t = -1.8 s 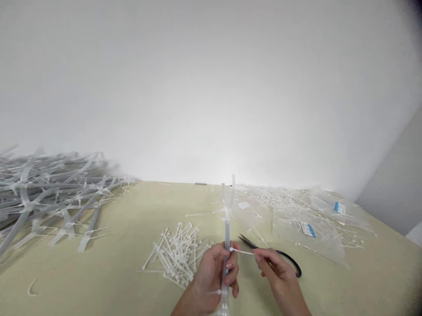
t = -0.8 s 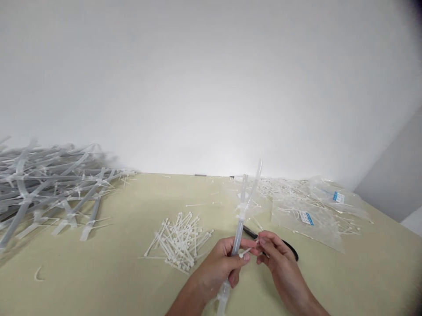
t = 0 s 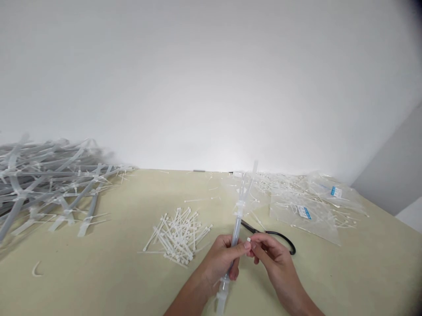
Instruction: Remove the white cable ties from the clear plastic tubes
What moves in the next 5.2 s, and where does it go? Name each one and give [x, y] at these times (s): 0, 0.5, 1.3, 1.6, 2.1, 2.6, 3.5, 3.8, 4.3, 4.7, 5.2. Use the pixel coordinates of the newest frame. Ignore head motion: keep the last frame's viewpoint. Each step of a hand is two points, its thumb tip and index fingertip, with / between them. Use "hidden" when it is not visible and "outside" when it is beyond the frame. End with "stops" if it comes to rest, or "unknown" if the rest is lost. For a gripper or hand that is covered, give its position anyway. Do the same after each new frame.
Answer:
clear Y-shaped plastic tube: [235, 240] [233, 240] [228, 238] [227, 237] [232, 242] [233, 245] [225, 237] stops
white cable tie: [249, 241] [249, 243] [246, 244] [245, 240] [246, 241] [246, 243] [241, 233] [241, 234] [241, 234] [241, 237] [241, 241]
left hand: [250, 241]/[250, 256] [251, 244]/[249, 252] [249, 242]/[242, 241] [245, 240]/[240, 238] [245, 241]/[242, 238] [245, 245]/[245, 239] [245, 237]/[239, 225] [246, 240]/[243, 226] [245, 239]/[242, 229] [246, 238]/[242, 235] [247, 240]/[243, 243]
right hand: [253, 243]/[249, 243] [252, 244]/[248, 242] [250, 242]/[245, 238] [250, 242]/[245, 241] [249, 243]/[251, 255] [248, 247]/[252, 257] [247, 248]/[245, 254] [245, 251]/[244, 260] stops

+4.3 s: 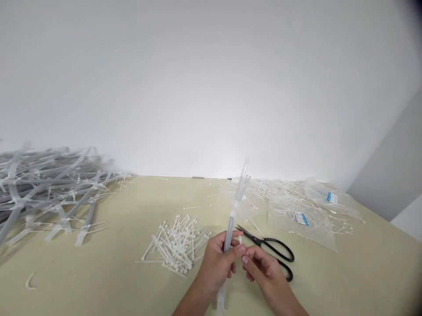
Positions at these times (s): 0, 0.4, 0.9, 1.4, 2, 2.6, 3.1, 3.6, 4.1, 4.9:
clear Y-shaped plastic tube: [228, 244] [227, 244] [227, 244] [226, 243] [223, 243] [223, 243] [236, 242] [234, 266] [231, 266] [229, 264]
white cable tie: [241, 241] [241, 244] [240, 248] [242, 245] [242, 244] [243, 243] [282, 221] [273, 220] [260, 225] [249, 236]
left hand: [245, 246]/[241, 236] [245, 244]/[241, 242] [246, 247]/[242, 250] [242, 241]/[243, 239] [240, 241]/[241, 239] [241, 242]/[240, 236] [244, 242]/[241, 233] [247, 240]/[246, 238] [244, 237]/[242, 236] [239, 235]/[235, 243]
right hand: [244, 256]/[244, 267] [243, 258]/[243, 268] [243, 257]/[243, 269] [244, 258]/[244, 270] [252, 250]/[250, 258] [254, 248]/[252, 256] [283, 224]/[278, 225] [279, 225]/[276, 229] [267, 231]/[273, 245] [255, 238]/[255, 248]

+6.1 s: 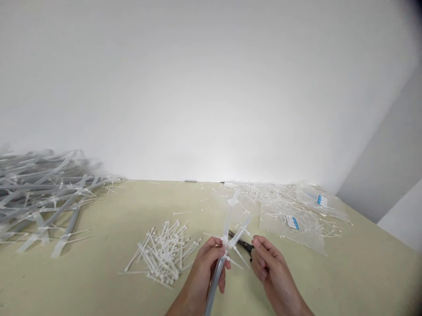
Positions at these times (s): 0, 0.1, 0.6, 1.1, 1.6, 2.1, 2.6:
white cable tie: [247, 233] [252, 231] [268, 221] [234, 251] [235, 246] [234, 243] [231, 247]
left hand: [224, 246]/[224, 252] [225, 249]/[225, 254] [227, 243]/[226, 247] [217, 240]/[220, 237] [220, 243]/[222, 236] [216, 240]/[216, 233] [220, 243]/[221, 238]
right hand: [256, 240]/[252, 245] [261, 240]/[256, 241] [272, 231]/[271, 236] [241, 253]/[242, 262] [244, 251]/[243, 258] [241, 250]/[242, 259] [237, 254]/[236, 263]

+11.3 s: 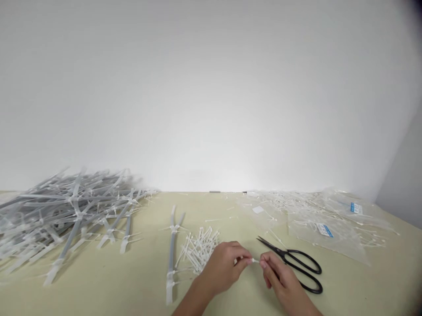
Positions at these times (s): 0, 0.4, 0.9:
white cable tie: [255, 261] [244, 257] [244, 248]
left hand: [252, 259]/[257, 265] [241, 256]/[244, 262] [237, 256]/[244, 256]
right hand: [263, 262]/[263, 273] [250, 258]/[248, 264] [249, 246]/[251, 258]

